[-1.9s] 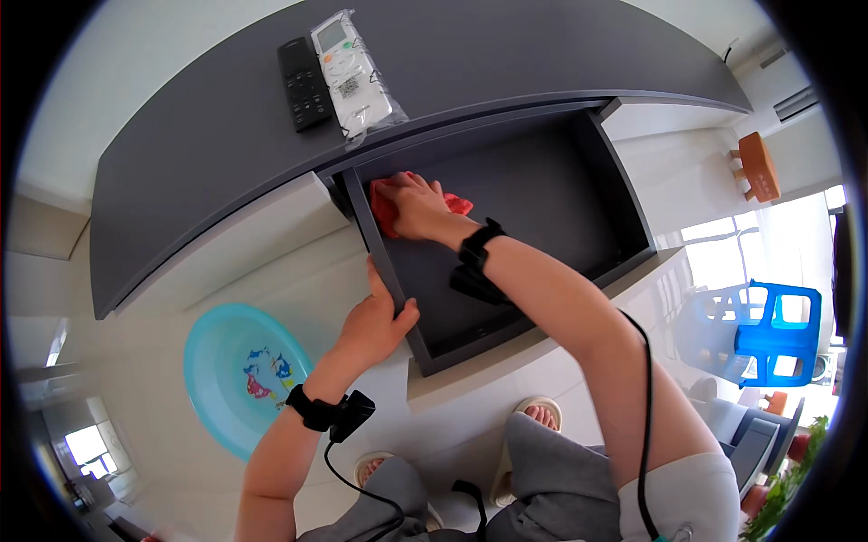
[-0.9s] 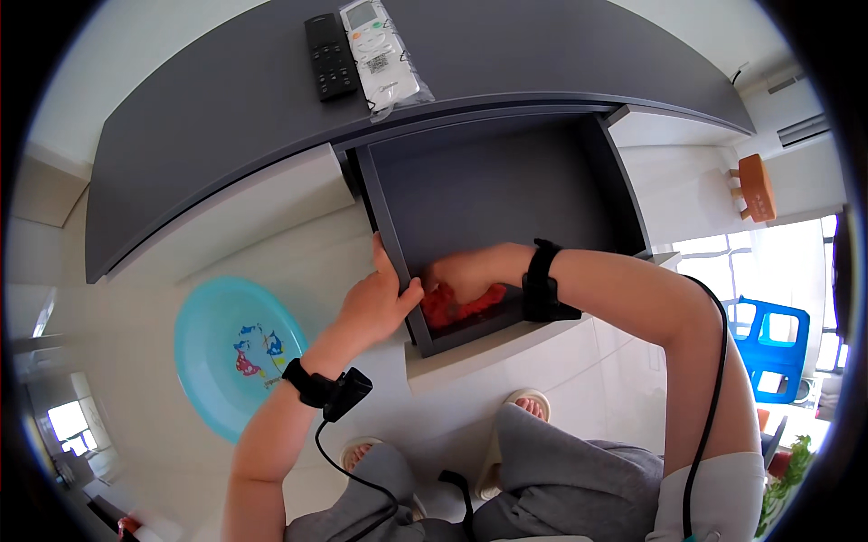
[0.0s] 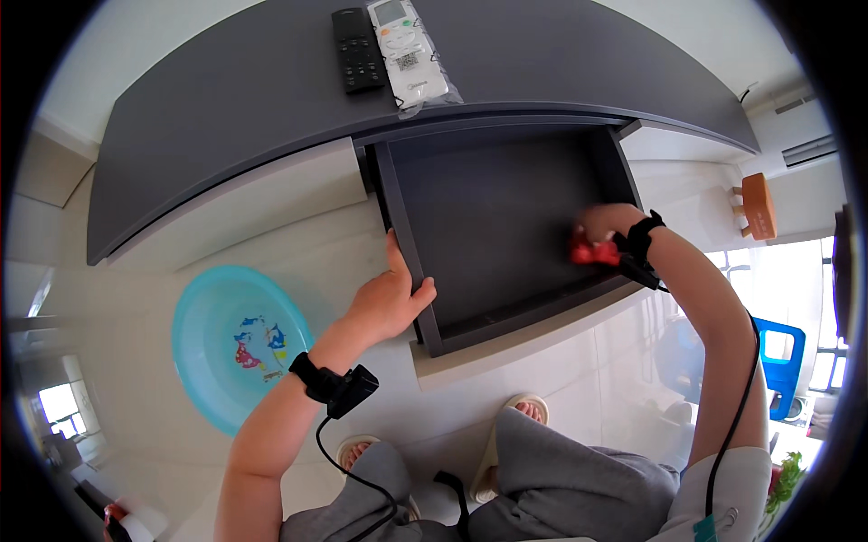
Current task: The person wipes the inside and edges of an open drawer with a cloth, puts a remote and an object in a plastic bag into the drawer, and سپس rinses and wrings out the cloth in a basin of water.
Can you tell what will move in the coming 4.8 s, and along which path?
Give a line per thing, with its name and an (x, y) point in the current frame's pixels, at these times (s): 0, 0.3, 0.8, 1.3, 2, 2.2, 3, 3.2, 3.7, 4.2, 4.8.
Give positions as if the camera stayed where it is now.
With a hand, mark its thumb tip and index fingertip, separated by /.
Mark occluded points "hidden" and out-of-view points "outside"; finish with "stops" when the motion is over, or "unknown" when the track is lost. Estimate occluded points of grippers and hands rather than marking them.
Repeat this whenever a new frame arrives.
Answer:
red cleaning cloth: (593, 249) (467, 181) (488, 303) (566, 246) (540, 165) (538, 161) (598, 259) (564, 269) (467, 260) (390, 205) (392, 195)
left hand: (425, 283)/(382, 233) (432, 283)/(389, 231) (428, 285)/(383, 235) (429, 282)/(387, 232) (425, 288)/(383, 236) (424, 285)/(380, 233) (438, 285)/(394, 237) (445, 284)/(402, 237) (452, 280)/(409, 233) stops
right hand: (591, 246)/(579, 238) (466, 174)/(457, 154) (500, 304)/(477, 298) (565, 247)/(546, 225) (543, 179)/(533, 156) (543, 169)/(536, 154) (597, 251)/(599, 253) (563, 259)/(565, 264) (454, 253)/(453, 264) (400, 228)/(383, 181) (393, 211)/(398, 175)

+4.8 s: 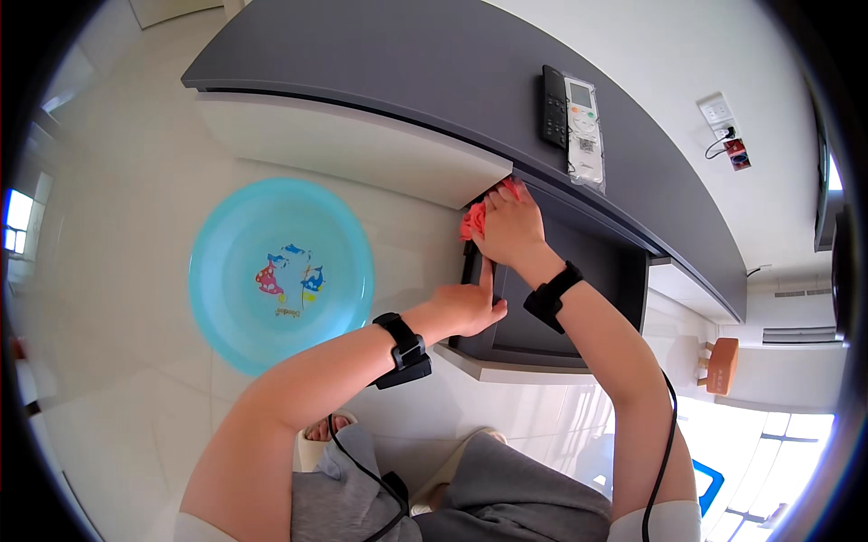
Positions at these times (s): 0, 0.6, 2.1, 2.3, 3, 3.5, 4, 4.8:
red cleaning cloth: (480, 217) (459, 308) (623, 362) (657, 346) (631, 355) (618, 302) (603, 345) (607, 354)
left hand: (503, 306)/(482, 257) (421, 272)/(408, 272) (499, 313)/(509, 305) (550, 350)/(549, 338) (542, 375)/(536, 359) (538, 373)/(533, 356) (538, 374)/(530, 356) (545, 375)/(541, 358)
right hand: (476, 229)/(492, 204) (464, 315)/(480, 311) (635, 373)/(633, 369) (669, 347)/(657, 343) (637, 366)/(627, 365) (632, 298)/(607, 293) (616, 351)/(593, 350) (599, 370)/(598, 380)

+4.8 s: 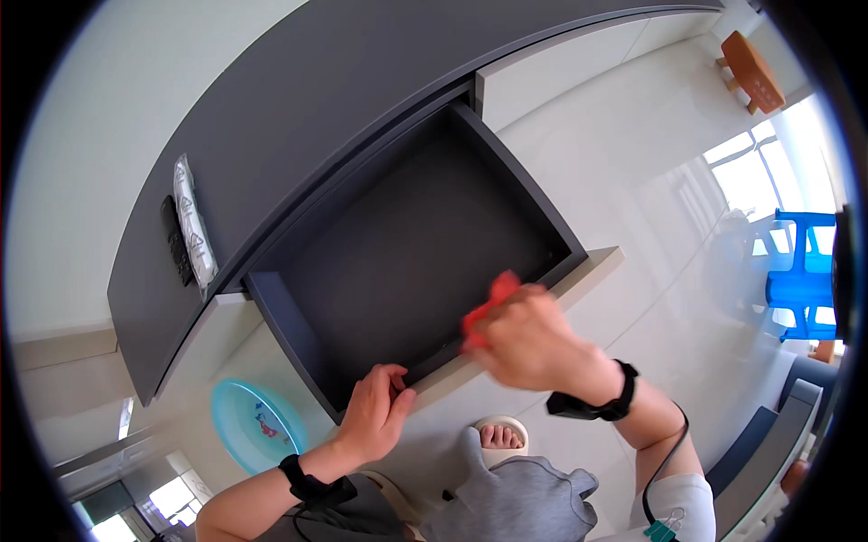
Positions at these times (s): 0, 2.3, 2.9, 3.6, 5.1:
red cleaning cloth: (491, 305) (267, 250) (348, 256) (499, 212) (534, 194)
black remote control: (176, 241) (176, 241) (174, 212) (195, 193) (407, 317)
white remote in a plastic bag: (194, 224) (194, 224) (204, 214) (207, 205) (414, 333)
left hand: (412, 396)/(403, 378) (243, 337)/(238, 323) (195, 199)/(167, 220) (220, 220)/(205, 220) (393, 363)/(389, 314)
right hand: (481, 345)/(504, 345) (265, 220)/(261, 239) (376, 196)/(339, 209) (551, 169)/(507, 165) (592, 157)/(552, 145)

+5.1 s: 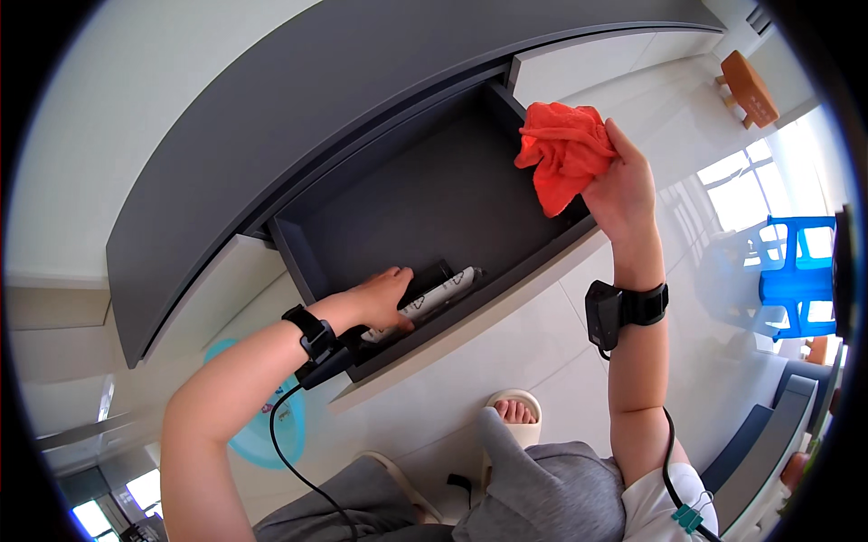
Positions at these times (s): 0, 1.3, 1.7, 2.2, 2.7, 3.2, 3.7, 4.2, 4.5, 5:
red cleaning cloth: (563, 152) (571, 145) (593, 140) (583, 143) (499, 177) (230, 365) (262, 392) (295, 400) (269, 412) (201, 413)
black remote control: (427, 280) (406, 284) hidden hidden hidden hidden hidden hidden hidden hidden
gray drawer with white front: (427, 228) (424, 219) (407, 177) (402, 152) (394, 152) stops
left hand: (411, 327)/(407, 279) (409, 361)/(425, 329) (375, 295)/(383, 226) (316, 198)/(303, 132) (297, 179)/(300, 133) (234, 387)/(220, 351) (265, 409)/(255, 388) (287, 417)/(288, 405) (253, 424)/(255, 416) (187, 428)/(190, 421)
right hand: (611, 123)/(579, 113) (627, 120)/(592, 109) (649, 121)/(615, 104) (638, 123)/(604, 107) (540, 131)/(501, 132) (205, 366)/(220, 366) (266, 385)/(252, 360) (305, 393)/(301, 386) (279, 390)/(277, 387) (210, 387)/(208, 381)

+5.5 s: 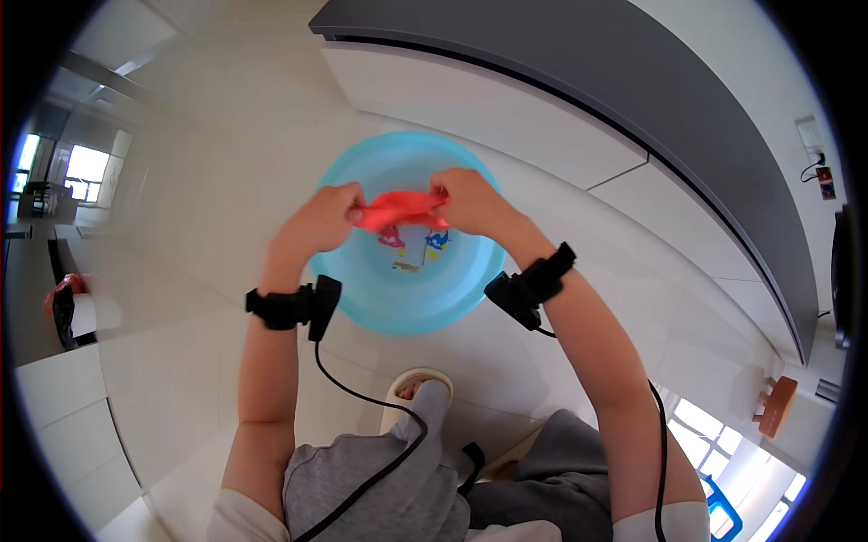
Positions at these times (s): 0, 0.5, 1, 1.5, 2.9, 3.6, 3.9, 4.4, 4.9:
red cleaning cloth: (400, 209) (397, 227) (400, 207) (401, 214) (387, 213) (398, 212) (401, 217) (389, 212) (385, 201)
left hand: (354, 214)/(356, 208) (365, 249)/(362, 246) (365, 193)/(367, 190) (369, 229)/(368, 223) (377, 192)/(393, 194) (414, 230)/(407, 218) (413, 228)/(399, 217) (399, 226)/(391, 208) (375, 192)/(381, 185)
right hand: (435, 210)/(436, 202) (422, 231)/(425, 225) (430, 197)/(428, 191) (443, 206)/(438, 204) (388, 178)/(381, 186) (382, 153)/(395, 189) (391, 157)/(394, 189) (389, 156)/(386, 188) (406, 161)/(404, 178)

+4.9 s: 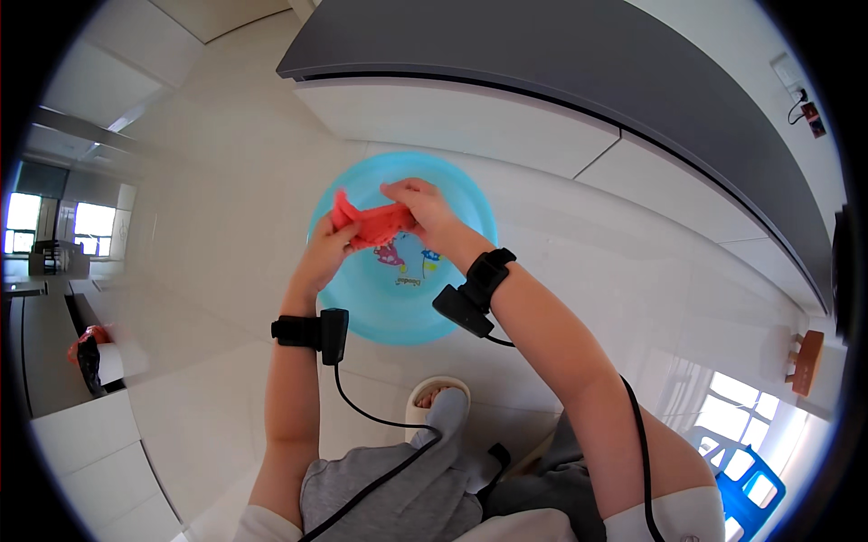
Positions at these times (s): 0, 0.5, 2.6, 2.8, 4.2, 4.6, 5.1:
red cleaning cloth: (372, 224) (372, 215) (777, 315) (789, 406) (736, 478) (752, 461) (761, 429)
gray drawer with white front: (768, 263) (768, 263) (768, 263) (768, 263) (685, 233) (667, 273) (658, 287)
left hand: (360, 217)/(367, 209) (330, 187)/(335, 203) (625, 201)/(622, 182) (700, 320)/(717, 286) (747, 380)/(761, 372) (705, 462)/(726, 449) (698, 483)/(711, 475)
right hand: (384, 183)/(387, 199) (390, 196)/(401, 194) (787, 306)/(781, 295) (790, 411)/(793, 388) (738, 482)/(739, 468) (759, 458)/(759, 447) (760, 429)/(767, 417)

